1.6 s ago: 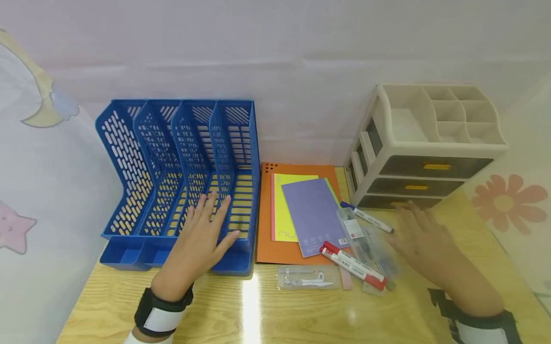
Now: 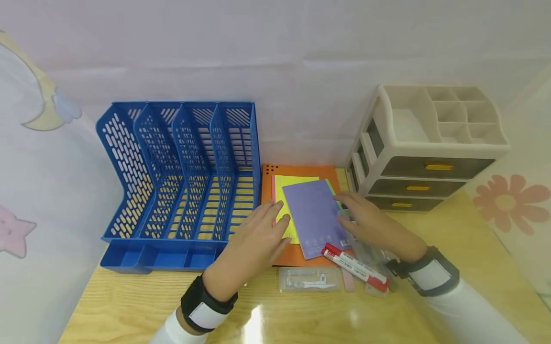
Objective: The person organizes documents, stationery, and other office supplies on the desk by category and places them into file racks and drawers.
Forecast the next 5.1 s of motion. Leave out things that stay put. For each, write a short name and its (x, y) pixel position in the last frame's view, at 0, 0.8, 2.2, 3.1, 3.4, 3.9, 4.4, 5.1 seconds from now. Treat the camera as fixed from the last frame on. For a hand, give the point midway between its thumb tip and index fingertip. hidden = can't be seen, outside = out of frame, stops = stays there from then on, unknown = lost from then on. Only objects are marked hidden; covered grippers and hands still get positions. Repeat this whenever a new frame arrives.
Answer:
purple notebook with green spine: (316, 218) (315, 217) (313, 210) (313, 190) (315, 179) (322, 182) (314, 197) (307, 189)
left hand: (295, 231) (320, 249) (309, 243) (295, 211) (291, 204) (293, 194) (293, 191) (284, 193)
right hand: (342, 209) (335, 189) (334, 179) (345, 164) (350, 162) (358, 177) (351, 214) (350, 205)

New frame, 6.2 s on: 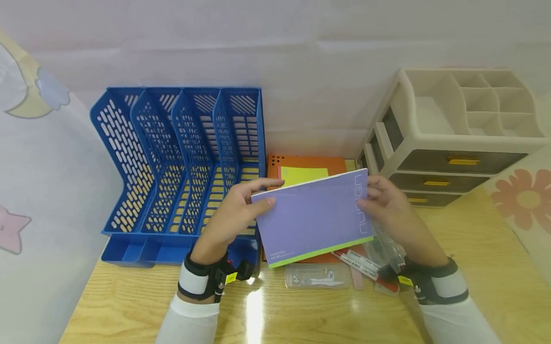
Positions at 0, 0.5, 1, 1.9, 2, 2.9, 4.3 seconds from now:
purple notebook with green spine: (315, 218) (319, 185) (321, 171) (258, 168) (248, 169) (187, 165) (223, 148)
left hand: (284, 191) (267, 170) (290, 180) (244, 174) (232, 175) (165, 166) (218, 139)
right hand: (363, 195) (373, 183) (373, 181) (358, 194) (359, 195) (353, 210) (366, 224)

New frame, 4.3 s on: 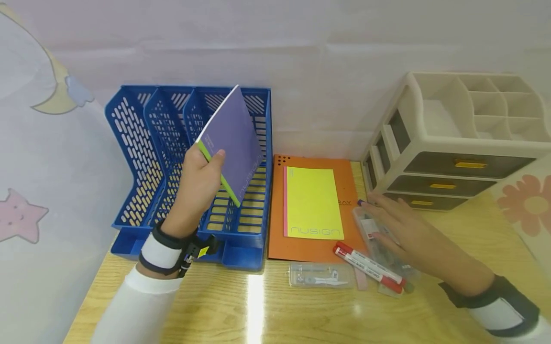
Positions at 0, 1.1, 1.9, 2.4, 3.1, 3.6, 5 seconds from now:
purple notebook with green spine: (233, 145) (261, 140) (265, 158) stops
yellow notebook with pink spine: (313, 203) (313, 203) (313, 203) (313, 203) (313, 203) (313, 203) (319, 193)
left hand: (227, 137) (259, 143) (270, 158) (267, 161) (310, 203) (306, 211) (304, 205)
right hand: (371, 225) (367, 230) (367, 226) (359, 208) (348, 202) stops

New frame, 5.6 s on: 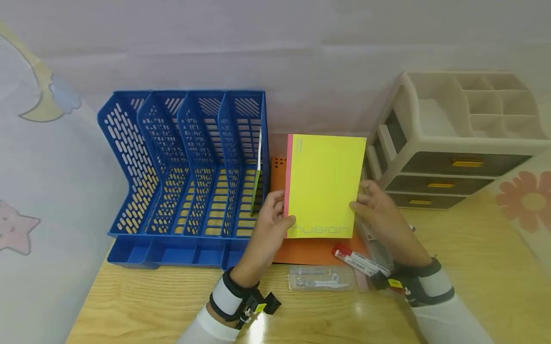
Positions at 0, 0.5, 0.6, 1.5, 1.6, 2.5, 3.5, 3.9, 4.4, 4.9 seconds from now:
yellow notebook with pink spine: (323, 187) (308, 203) (305, 206) (266, 205) (254, 203) (183, 184) (231, 158) (243, 157) (260, 167) (260, 166)
left hand: (298, 202) (299, 200) (300, 203) (263, 207) (251, 205) (186, 187) (234, 156) (246, 154) (260, 166) (262, 165)
right hand: (358, 197) (349, 207) (347, 209) (348, 210) (350, 209) (365, 226) (370, 225) (365, 223) stops

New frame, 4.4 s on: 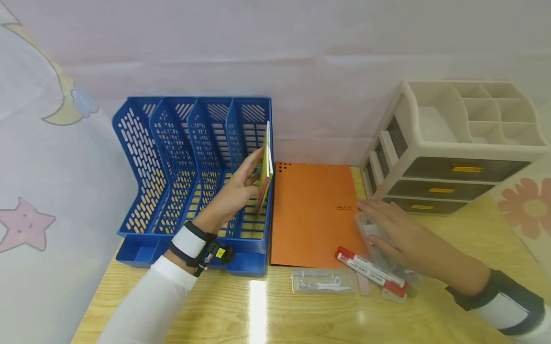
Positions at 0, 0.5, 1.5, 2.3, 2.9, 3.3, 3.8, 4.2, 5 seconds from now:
left hand: (265, 169) (267, 168) (281, 197) (311, 232) (309, 235) (307, 235) (306, 235) (305, 230) (304, 225)
right hand: (369, 223) (370, 222) (349, 234) (341, 240) (342, 242) (343, 246) (348, 252) (352, 248) (360, 233)

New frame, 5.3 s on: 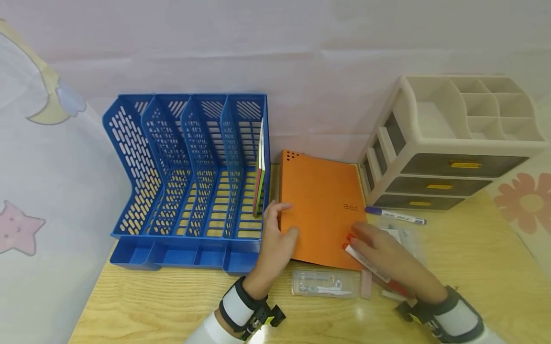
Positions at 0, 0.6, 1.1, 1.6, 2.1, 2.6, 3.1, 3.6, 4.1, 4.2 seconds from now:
orange folder: (323, 210) (326, 205) (322, 183) (327, 165) (338, 162) (323, 175) (311, 186) (302, 186) (267, 181) (261, 179)
left hand: (298, 218) (301, 213) (296, 201) (288, 198) (288, 198) (283, 193) (283, 201) (271, 201) (237, 198) (230, 196)
right hand: (358, 233) (359, 232) (363, 213) (373, 186) (390, 176) (382, 181) (374, 188) (365, 190) (376, 197) (377, 197)

